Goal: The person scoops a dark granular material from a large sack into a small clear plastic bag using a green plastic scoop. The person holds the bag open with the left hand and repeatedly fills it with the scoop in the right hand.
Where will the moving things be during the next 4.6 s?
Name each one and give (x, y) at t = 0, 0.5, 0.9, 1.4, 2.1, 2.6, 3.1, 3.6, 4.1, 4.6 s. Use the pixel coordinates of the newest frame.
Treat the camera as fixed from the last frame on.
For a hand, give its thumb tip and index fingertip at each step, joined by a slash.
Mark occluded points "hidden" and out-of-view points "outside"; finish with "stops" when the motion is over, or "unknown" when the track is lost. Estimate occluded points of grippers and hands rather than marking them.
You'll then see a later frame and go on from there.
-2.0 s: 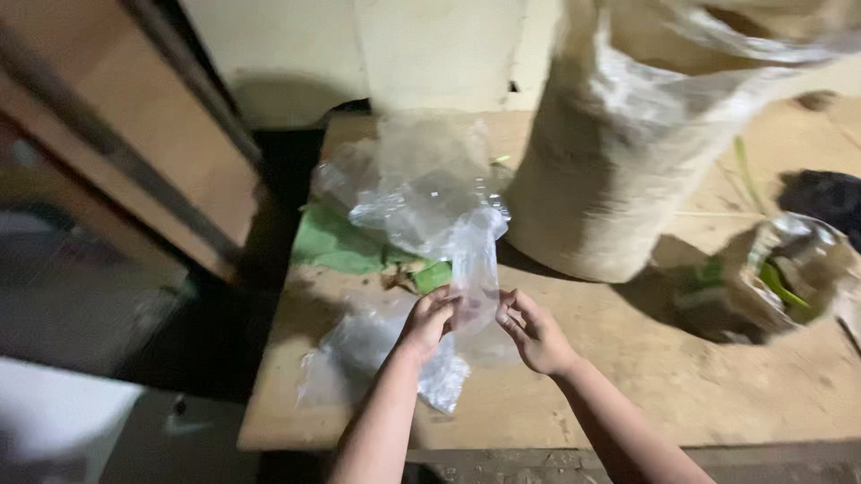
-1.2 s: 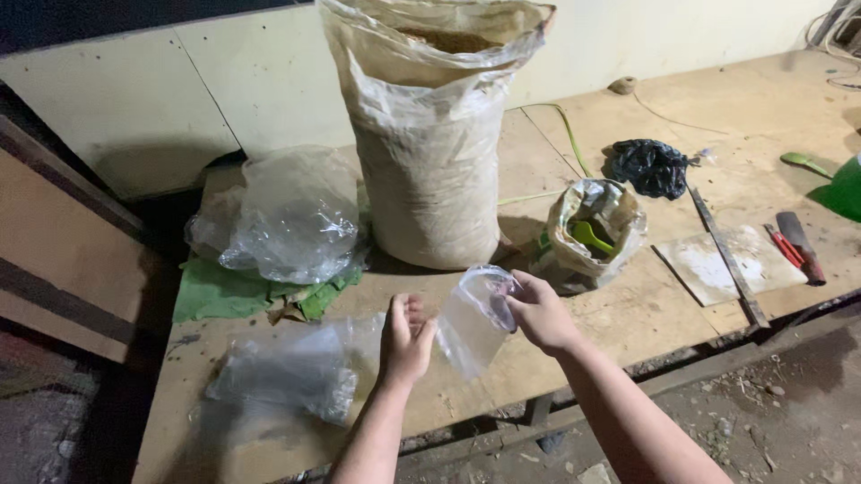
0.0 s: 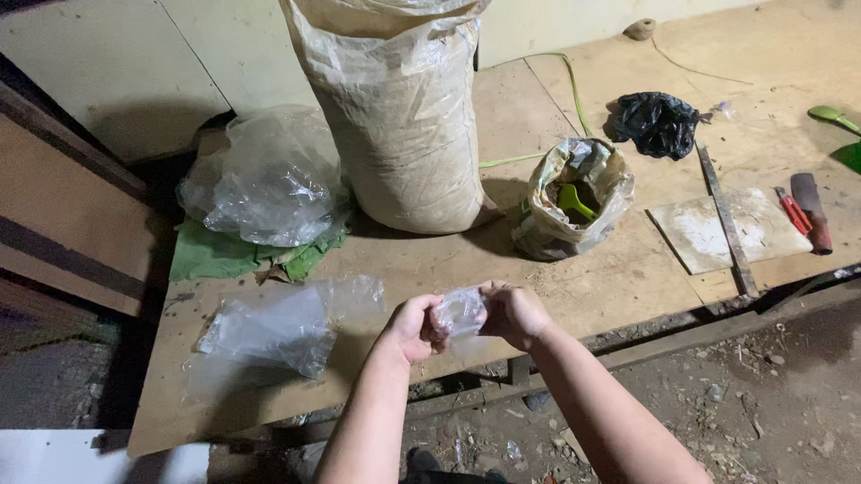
small clear plastic bag: (460, 317) (454, 292) (449, 294) (439, 283) (439, 266) (481, 254) (498, 245) (483, 252) (464, 279) (494, 238)
left hand: (438, 299)/(450, 308) (440, 273)/(447, 269) (435, 283)/(437, 282) (426, 270)/(422, 242) (435, 241)/(431, 244) (468, 234)/(468, 237) (479, 232)/(478, 231) (476, 243)/(466, 238) (447, 258)/(455, 248) (484, 213)/(481, 220)
right hand: (489, 291)/(475, 294) (465, 284)/(454, 276) (452, 282)/(450, 275) (435, 268)/(439, 269) (446, 270)/(458, 262) (497, 246)/(499, 238) (514, 250)/(513, 229) (496, 239)/(491, 231) (478, 263)/(475, 262) (515, 244)/(515, 232)

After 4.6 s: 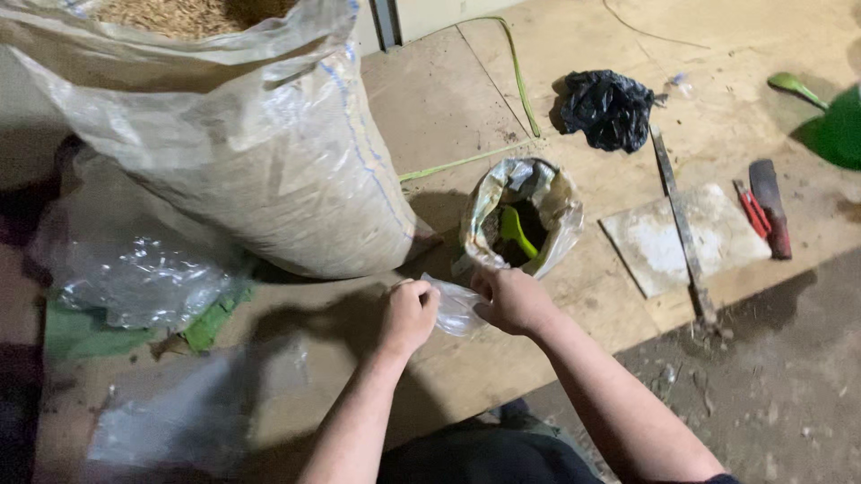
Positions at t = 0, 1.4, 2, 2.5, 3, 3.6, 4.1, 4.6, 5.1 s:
small clear plastic bag: (456, 307) (477, 285) (478, 279) (481, 265) (494, 257) (494, 254) (498, 251) (506, 254) (514, 249)
lime green plastic scoop: (515, 229) (511, 204) (512, 222) (522, 203) (532, 184) (535, 174) (541, 162) (543, 194) (540, 207)
left hand: (441, 281)/(438, 286) (459, 271)/(454, 271) (451, 264)/(447, 266) (455, 247)/(449, 251) (468, 228)/(462, 231) (475, 220)/(468, 223) (482, 214)/(471, 219) (489, 208)/(485, 226) (507, 208)/(500, 213)
right hand: (482, 310)/(481, 290) (527, 213)/(530, 220) (522, 229)/(527, 229) (536, 206)/(538, 206) (557, 185)/(553, 189) (557, 180)/(558, 182) (574, 165)/(566, 172) (566, 187)/(564, 193) (555, 197)/(560, 201)

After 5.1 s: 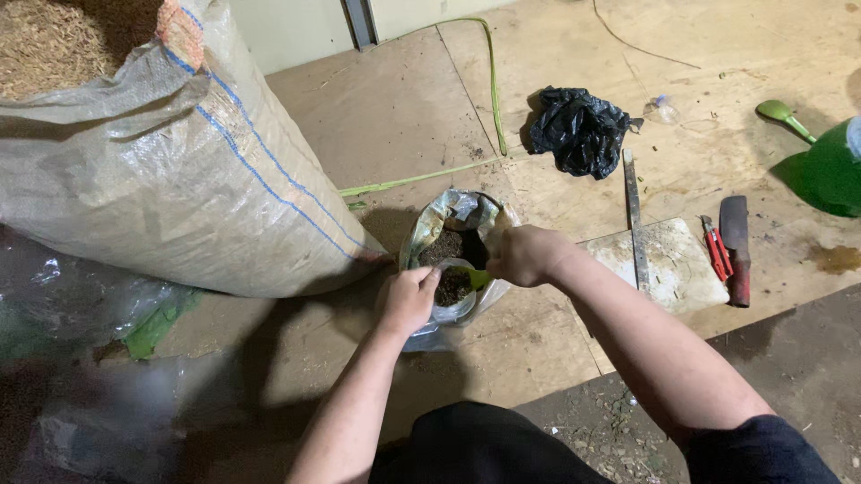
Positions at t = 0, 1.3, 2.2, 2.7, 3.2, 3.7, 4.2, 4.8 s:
small clear plastic bag: (443, 315) (424, 310) (385, 340) (393, 320) (401, 302) (413, 303) (421, 302) (432, 303)
lime green plastic scoop: (470, 278) (477, 245) (469, 253) (466, 256) (479, 249) (485, 244) (479, 248) (470, 266)
left hand: (439, 270)/(437, 269) (385, 284)/(391, 284) (351, 325)/(365, 326) (360, 305)/(367, 312) (375, 277)/(385, 288) (387, 272)/(390, 276) (403, 265)/(403, 268) (419, 263)/(420, 268)
right hand: (489, 268)/(500, 268) (511, 248)/(512, 246) (462, 277)/(468, 276) (476, 256)/(486, 253) (501, 252)/(500, 250) (511, 243)/(507, 244) (509, 241)/(502, 244) (493, 262)/(492, 258)

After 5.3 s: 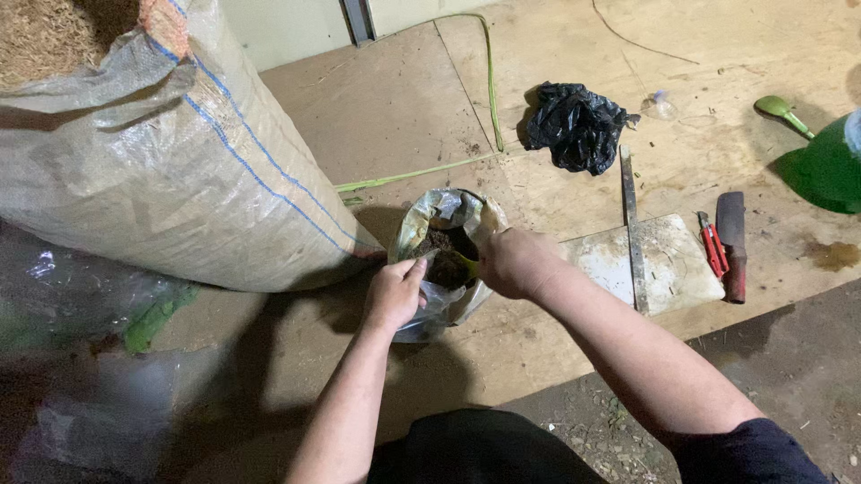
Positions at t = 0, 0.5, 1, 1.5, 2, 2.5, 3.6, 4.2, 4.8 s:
small clear plastic bag: (435, 304) (439, 306) (443, 305) (435, 297) (430, 295) (419, 301) (393, 308) (402, 291) (409, 292)
lime green plastic scoop: (464, 266) (456, 260) (448, 253) (453, 251) (451, 207) (453, 215) (452, 272) (469, 240) (476, 239)
left hand: (425, 261)/(424, 264) (426, 273)/(429, 269) (422, 271)/(425, 269) (413, 269)/(419, 281) (404, 265)/(416, 263) (388, 279)/(392, 280) (360, 293)/(368, 295) (372, 266)/(384, 272) (389, 259)/(392, 264)
right hand: (475, 255)/(500, 265) (472, 261)/(479, 266) (477, 258)/(489, 268) (483, 241)/(495, 254) (470, 256)/(494, 258) (476, 235)/(482, 231) (466, 273)/(472, 273) (492, 242)/(492, 241) (492, 245)/(496, 243)

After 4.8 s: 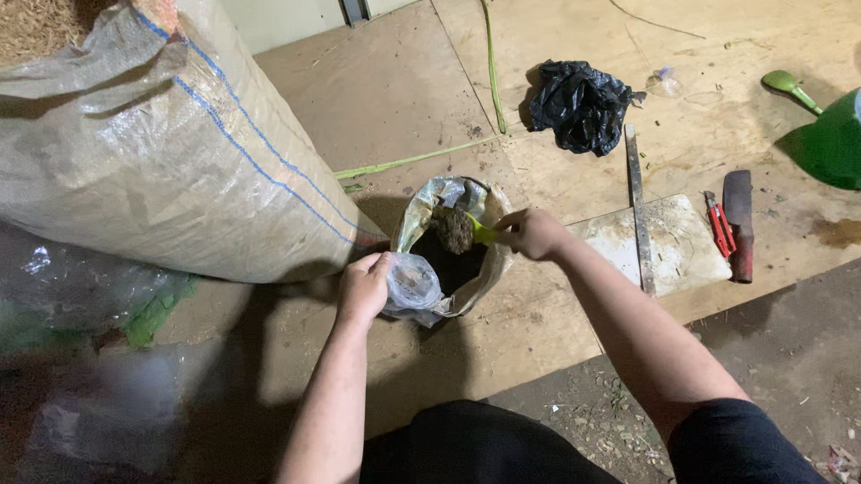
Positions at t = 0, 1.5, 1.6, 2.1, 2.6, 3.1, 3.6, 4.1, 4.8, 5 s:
small clear plastic bag: (410, 286) (395, 304) (395, 307) (414, 299) (419, 298) (414, 294) (410, 286) (404, 302) (403, 292) (405, 291)
lime green plastic scoop: (476, 231) (459, 248) (460, 248) (459, 249) (448, 256) (423, 258) (463, 226) (453, 228) (449, 260) (452, 256)
left hand: (388, 254)/(392, 258) (367, 278)/(376, 286) (369, 277)/(374, 281) (394, 263)/(396, 276) (400, 253)/(409, 263) (393, 250)/(406, 252) (381, 257)/(395, 253) (383, 288)/(389, 281) (380, 266)/(384, 265) (385, 263)/(387, 261)
right hand: (493, 237)/(496, 234) (488, 258)/(484, 251) (487, 260)/(485, 250) (494, 257)/(486, 249) (478, 265)/(474, 250) (468, 256)/(448, 246) (500, 227)/(505, 227) (471, 231)/(476, 235) (453, 260)/(468, 264) (464, 256)/(467, 256)

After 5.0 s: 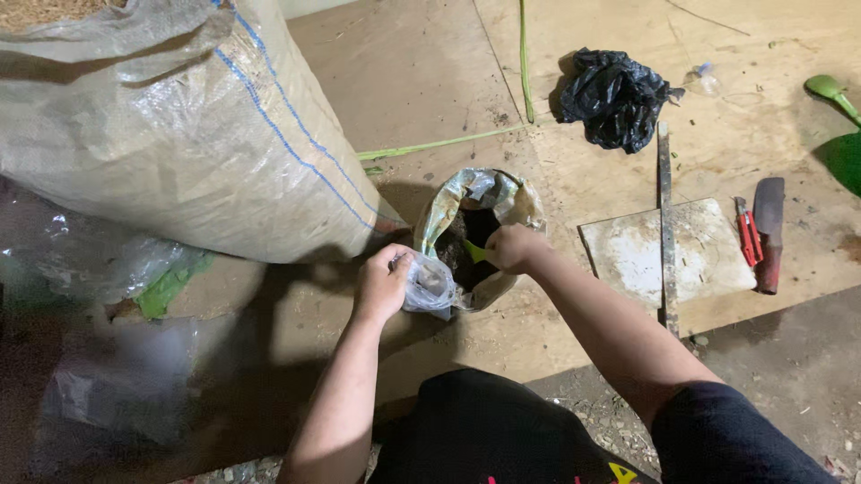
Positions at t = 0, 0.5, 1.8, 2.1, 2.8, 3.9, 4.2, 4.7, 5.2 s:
small clear plastic bag: (428, 285) (430, 280) (436, 281) (439, 279) (445, 279) (441, 278) (445, 280) (454, 287) (441, 295)
lime green plastic scoop: (475, 251) (494, 232) (479, 243) (475, 241) (465, 252) (459, 197) (456, 207) (447, 208) (476, 208)
left hand: (410, 255)/(411, 253) (411, 245)/(410, 246) (424, 237)/(423, 238) (424, 234)/(424, 234) (428, 239)/(431, 235) (427, 248)/(430, 245) (431, 247)/(432, 242) (435, 257)/(433, 251) (419, 271)/(420, 272)
right hand: (489, 253)/(490, 253) (522, 237)/(517, 230) (513, 248)/(505, 239) (504, 252)/(499, 238) (494, 253)/(506, 262) (482, 259)/(485, 236) (479, 264)/(486, 243) (481, 259)/(486, 238) (503, 225)/(516, 228)

